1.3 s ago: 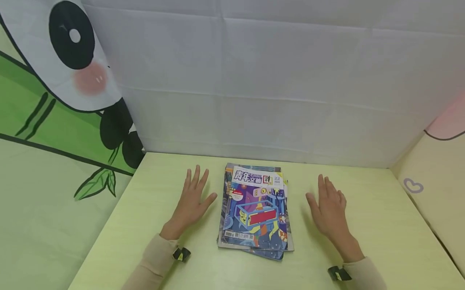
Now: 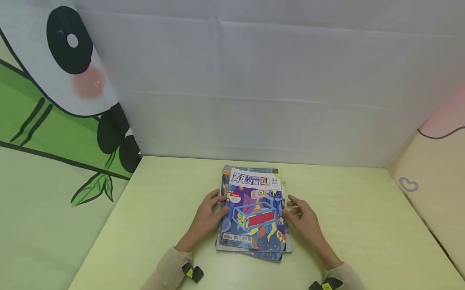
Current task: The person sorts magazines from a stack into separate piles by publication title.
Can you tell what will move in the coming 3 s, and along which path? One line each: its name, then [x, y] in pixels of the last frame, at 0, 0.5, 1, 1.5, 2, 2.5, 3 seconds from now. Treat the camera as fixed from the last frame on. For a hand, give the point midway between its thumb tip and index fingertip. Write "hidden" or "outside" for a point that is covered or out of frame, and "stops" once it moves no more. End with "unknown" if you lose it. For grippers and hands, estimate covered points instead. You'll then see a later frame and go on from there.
purple illustrated magazine with white header: [254, 210] [254, 210] [257, 210] [260, 210] [260, 209] [260, 209] [268, 208]
left hand: [222, 201] [220, 205] [223, 208] [228, 211] [227, 211] [228, 210] [235, 209]

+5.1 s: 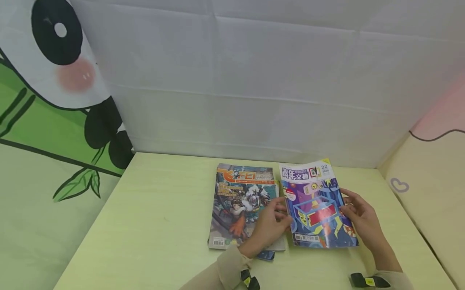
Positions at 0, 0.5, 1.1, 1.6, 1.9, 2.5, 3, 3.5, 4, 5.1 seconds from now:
purple illustrated magazine with white header: [315, 204] [326, 203] [330, 208] [329, 211] stops
left hand: [282, 207] [293, 212] [299, 217] [300, 218] [301, 219] [300, 218] [285, 212] [248, 196] [215, 189] [205, 195]
right hand: [333, 197] [343, 196] [346, 200] [345, 205] [345, 208] [346, 209] [344, 206] [334, 197] [314, 193] [277, 206]

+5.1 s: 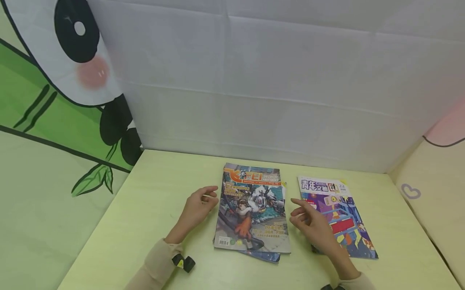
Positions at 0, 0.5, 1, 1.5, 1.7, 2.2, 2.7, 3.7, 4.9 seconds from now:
gray comic magazine with orange title: [252, 208] [252, 208] [252, 209] [254, 208] [255, 208] [254, 207] [250, 205] [225, 195] [186, 193]
left hand: [211, 194] [213, 202] [214, 203] [217, 203] [218, 203] [218, 204] [213, 202] [188, 192] [150, 189]
right hand: [283, 208] [278, 216] [277, 217] [277, 219] [277, 219] [279, 214] [276, 210] [250, 203] [211, 199]

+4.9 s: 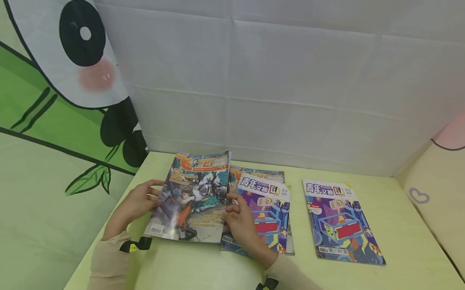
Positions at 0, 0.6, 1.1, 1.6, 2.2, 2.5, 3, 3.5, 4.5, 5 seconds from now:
gray comic magazine with orange title: [193, 197] [184, 199] [179, 201] stops
left hand: [157, 192] [149, 195] [143, 196] [143, 198] [144, 194] [144, 193] [147, 189] [167, 186] [204, 186] [210, 190]
right hand: [218, 203] [206, 204] [200, 207] [200, 209] [199, 209] [198, 210] [199, 212] [212, 208] [253, 204] [266, 203]

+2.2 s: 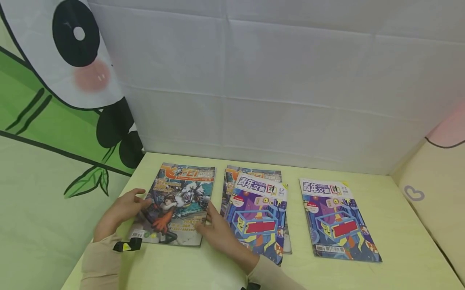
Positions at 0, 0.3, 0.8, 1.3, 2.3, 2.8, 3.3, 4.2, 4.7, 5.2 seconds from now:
left hand: [141, 195] [142, 194] [145, 189] [165, 186] [201, 187] [208, 190] [215, 195] [221, 208] [221, 209] [226, 211]
right hand: [196, 209] [196, 210] [196, 212] [210, 208] [250, 204] [263, 202] [275, 196] [281, 200] stops

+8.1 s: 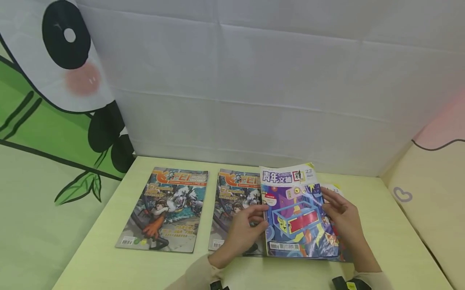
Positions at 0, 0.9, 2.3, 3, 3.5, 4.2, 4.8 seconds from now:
purple illustrated magazine with white header: [296, 212] [322, 213] [334, 220] stops
left hand: [263, 216] [288, 220] [304, 226] [303, 226] [303, 226] [305, 227] [275, 212]
right hand: [314, 195] [337, 195] [346, 202] [345, 204] [346, 202] [344, 202] [340, 197]

